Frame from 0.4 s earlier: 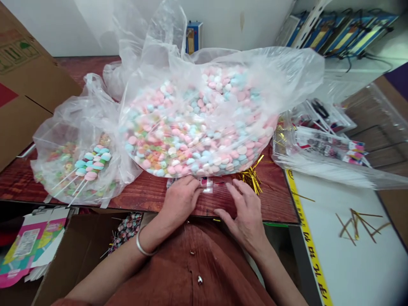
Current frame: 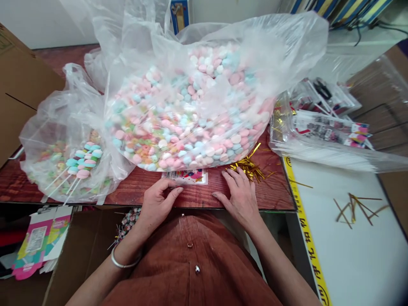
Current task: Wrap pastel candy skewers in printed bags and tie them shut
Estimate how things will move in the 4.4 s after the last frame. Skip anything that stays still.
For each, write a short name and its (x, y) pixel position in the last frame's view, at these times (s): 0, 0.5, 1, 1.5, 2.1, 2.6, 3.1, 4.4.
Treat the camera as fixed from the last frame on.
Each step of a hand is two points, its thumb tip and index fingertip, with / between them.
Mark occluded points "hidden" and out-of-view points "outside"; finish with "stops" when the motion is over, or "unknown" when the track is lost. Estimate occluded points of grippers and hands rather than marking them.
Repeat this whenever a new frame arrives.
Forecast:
small clear printed candy bag: (188, 178) (188, 178) (202, 173) (205, 175) (209, 176) (210, 180) (212, 179) (199, 178)
left hand: (180, 189)/(180, 190) (191, 192)/(189, 194) (207, 188)/(203, 190) (208, 189)/(204, 190) (213, 191)/(209, 193) (212, 188)/(208, 192) (216, 190)/(209, 194) (194, 170)/(189, 171)
right hand: (217, 189)/(222, 172) (254, 184)/(260, 171) (273, 182)/(274, 172) (309, 184)/(302, 188) (326, 169)/(365, 146) (350, 162)/(346, 156) (334, 159)/(332, 153) (211, 176)/(209, 187)

